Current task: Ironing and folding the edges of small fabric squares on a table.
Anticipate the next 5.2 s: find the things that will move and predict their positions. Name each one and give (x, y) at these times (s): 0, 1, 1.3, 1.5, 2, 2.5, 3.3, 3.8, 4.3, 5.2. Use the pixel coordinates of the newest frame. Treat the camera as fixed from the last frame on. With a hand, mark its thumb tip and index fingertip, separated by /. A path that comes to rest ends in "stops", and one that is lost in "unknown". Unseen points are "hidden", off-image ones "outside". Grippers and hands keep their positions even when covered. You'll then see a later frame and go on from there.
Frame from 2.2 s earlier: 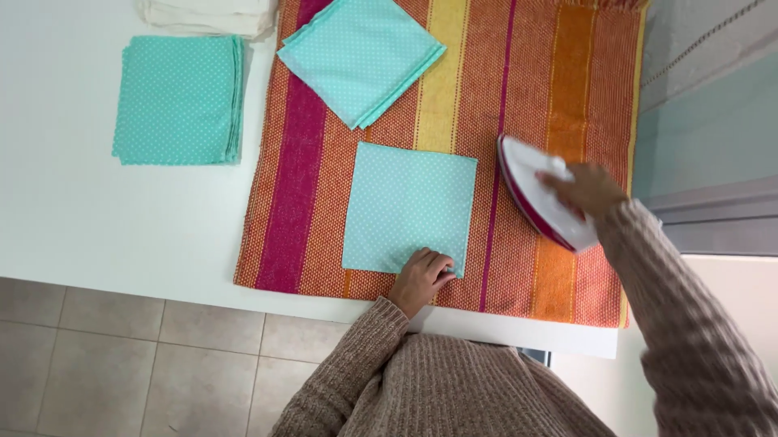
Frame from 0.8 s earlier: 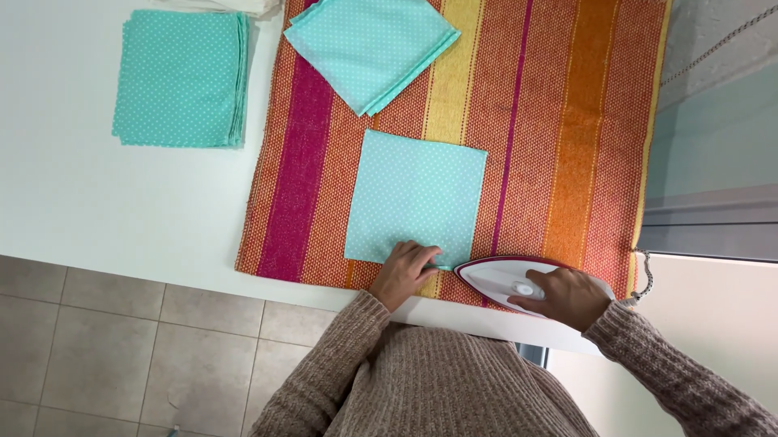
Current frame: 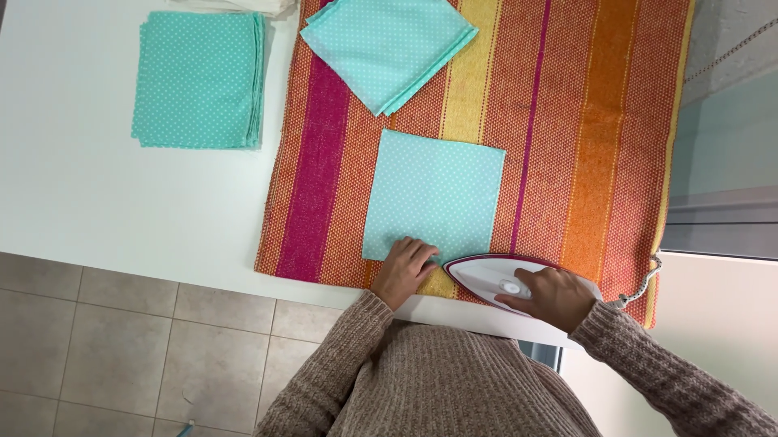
white and magenta steam iron: (517, 284) (497, 281) (488, 279) (479, 276) (454, 270) (436, 266) stops
left hand: (437, 262)/(437, 251) (369, 250)/(364, 249) (368, 252)/(365, 250) (368, 252)/(364, 250) (371, 252)/(365, 251) (331, 251)/(333, 245) stops
right hand: (503, 299)/(520, 286) (486, 296)/(503, 281) (476, 292)/(493, 278) (465, 289)/(483, 273) (438, 282)/(457, 265) (419, 274)/(439, 259) stops

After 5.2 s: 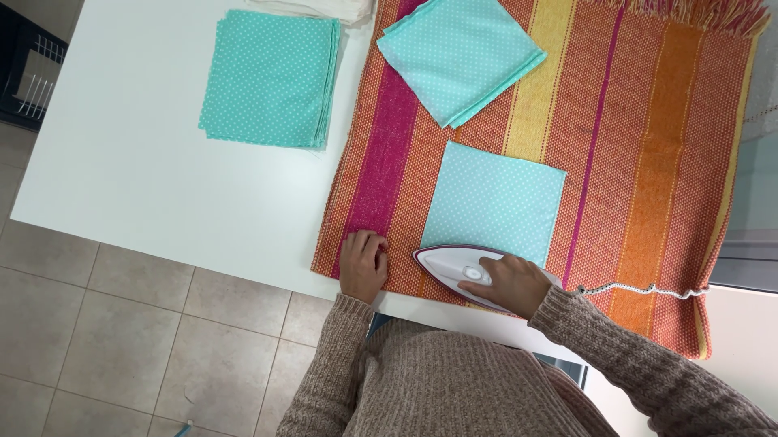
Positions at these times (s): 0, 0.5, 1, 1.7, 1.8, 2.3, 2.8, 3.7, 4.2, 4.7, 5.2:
white and magenta steam iron: (481, 276) (479, 274) (479, 275) (480, 274) (480, 274) (482, 278) (512, 290) (591, 300) (630, 301) stops
mint polka-dot fabric square: (495, 209) (495, 209) (495, 209) (495, 209) (495, 209) (495, 209) (495, 209) (495, 209) (493, 231) (486, 221) (486, 203)
left hand: (379, 249)/(384, 248) (379, 248)/(384, 248) (378, 248)/(384, 247) (378, 248)/(384, 247) (378, 247)/(384, 247) (384, 253)/(393, 239) (442, 282)/(444, 256) (442, 254)/(434, 230) (466, 186)/(450, 175) (454, 152)/(455, 148) (463, 117)/(483, 83)
right hand: (465, 282)/(485, 269) (465, 281)/(485, 268) (464, 282)/(484, 268) (464, 282)/(484, 268) (464, 283)/(484, 268) (466, 285)/(487, 270) (505, 296)/(523, 279) (596, 299)/(615, 297) (567, 235)/(596, 217) (533, 193)/(553, 177) (537, 163)/(527, 151)

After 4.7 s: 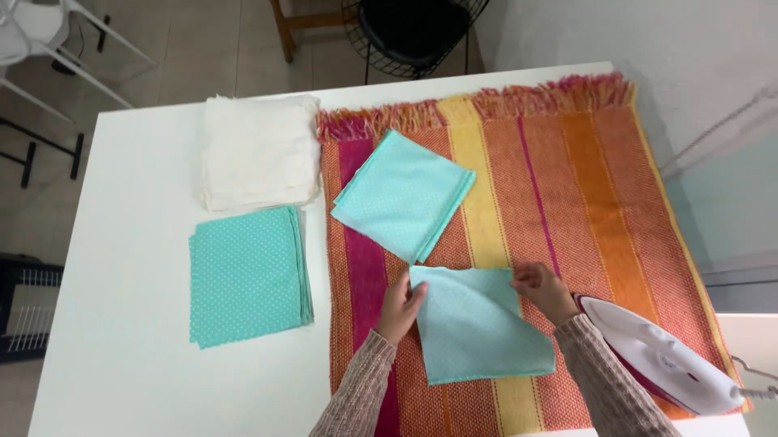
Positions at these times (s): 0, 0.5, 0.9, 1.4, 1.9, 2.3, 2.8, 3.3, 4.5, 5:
white and magenta steam iron: (656, 357) (656, 357) (656, 357) (656, 357) (656, 357) (656, 357) (656, 357) (656, 357) (501, 322) (512, 316)
mint polka-dot fabric square: (479, 325) (469, 315) (424, 206) (402, 198) stops
mint polka-dot fabric square: (248, 277) (248, 277) (248, 277) (248, 277) (218, 279) (311, 323) (472, 343) (497, 344) (489, 343) (489, 343)
left hand: (424, 286)/(424, 279) (419, 271)/(425, 240) (355, 221)/(346, 201) (277, 239)/(266, 237) (254, 246)/(253, 244) (383, 330)/(377, 322) (413, 339)/(412, 332) (460, 400)/(474, 395) (416, 379)/(406, 350) (412, 379)/(406, 353)
right hand: (508, 287)/(519, 266) (498, 270)/(485, 260) (420, 152)/(417, 144) (371, 212)/(367, 194) (432, 308)/(426, 293) (385, 349)/(377, 312) (545, 330)/(551, 326) (568, 384)/(566, 377) (495, 319)/(508, 316) (505, 310)/(519, 304)

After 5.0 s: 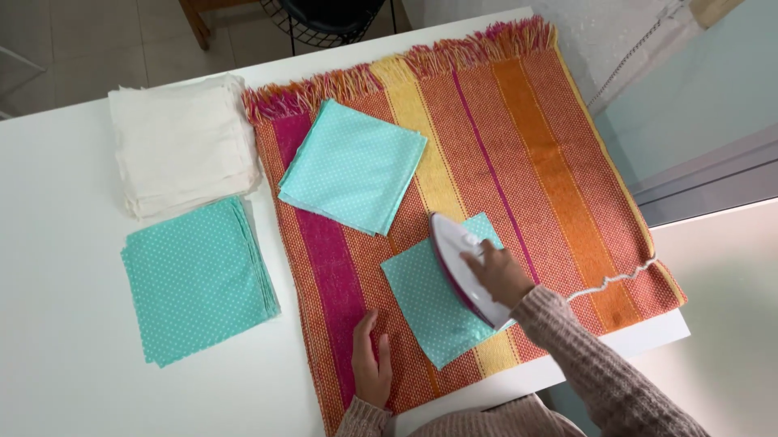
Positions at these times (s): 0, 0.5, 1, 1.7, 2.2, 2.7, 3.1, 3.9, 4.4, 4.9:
white and magenta steam iron: (472, 269) (449, 275) (435, 274) (429, 293) (462, 258) (483, 250) (486, 283) (455, 339) (447, 335) (521, 283)
left hand: (385, 335)/(376, 312) (379, 332)/(364, 308) (381, 330)/(364, 306) (379, 330)/(363, 307) (386, 324)/(369, 300) (422, 274)/(405, 247) (422, 272)/(405, 245) (356, 276)/(334, 255) (353, 282)/(330, 261) (402, 283)/(388, 256)
right hand: (465, 258)/(476, 252) (441, 264)/(455, 258) (431, 260)/(448, 254) (419, 289)/(437, 274) (451, 244)/(465, 238) (466, 244)/(486, 240) (474, 278)/(496, 273) (448, 353)/(460, 333) (444, 345)/(455, 328) (507, 276)/(529, 275)

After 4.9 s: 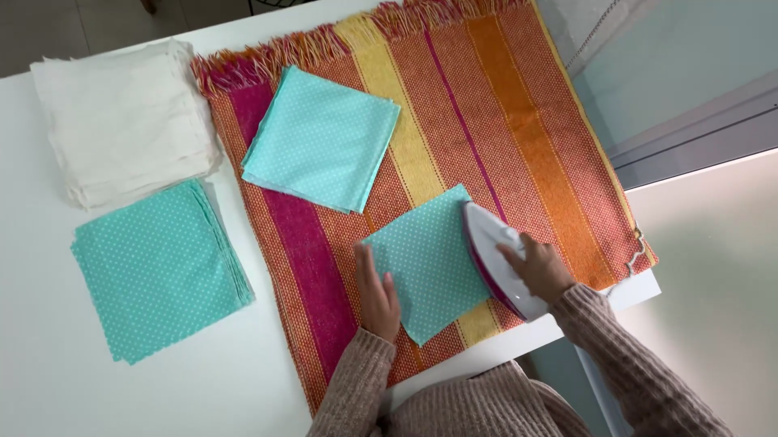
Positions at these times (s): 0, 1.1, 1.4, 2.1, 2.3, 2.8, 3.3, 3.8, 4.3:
white and magenta steam iron: (506, 261) (546, 200) stops
mint polka-dot fabric square: (438, 263) (445, 266) (449, 266) (441, 290) (437, 283) (433, 287) (440, 277) (443, 274) (445, 272)
left hand: (384, 270)/(367, 243) (384, 249)/(372, 243) (398, 247)/(391, 248) (452, 368)/(462, 353) (454, 357)/(464, 345) (481, 260)/(488, 239) (497, 249)/(497, 241) (494, 244)/(494, 244) (499, 240)/(498, 246)
right hand: (491, 253)/(512, 251) (478, 186)/(482, 163) (433, 225)/(424, 196) (505, 277)/(504, 274) (502, 273)/(499, 272) (496, 261)/(505, 247) (503, 255)/(507, 248) stops

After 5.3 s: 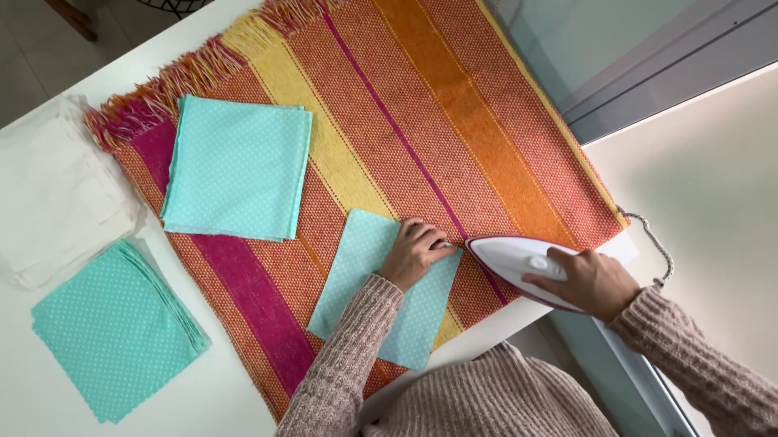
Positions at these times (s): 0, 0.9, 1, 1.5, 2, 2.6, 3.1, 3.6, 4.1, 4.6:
white and magenta steam iron: (539, 268) (516, 264) (514, 263) (502, 255) (494, 252) (474, 244) (467, 242) (444, 236) (425, 231) (415, 229)
left hand: (443, 244)/(459, 243) (433, 240)/(435, 241) (431, 240)/(432, 241) (422, 238)/(423, 238) (400, 231)/(402, 231) (383, 223)/(386, 221) (352, 217)/(356, 219) (347, 220)/(356, 217) (344, 218)/(349, 214) (336, 224)/(344, 214)
right hand: (534, 280)/(550, 260) (511, 276)/(528, 260) (509, 275)/(525, 258) (498, 268)/(511, 249) (489, 263)/(502, 243) (470, 257)/(483, 236) (461, 253)/(477, 233) (433, 246)/(454, 226) (413, 241)/(434, 219) (405, 239)/(427, 217)

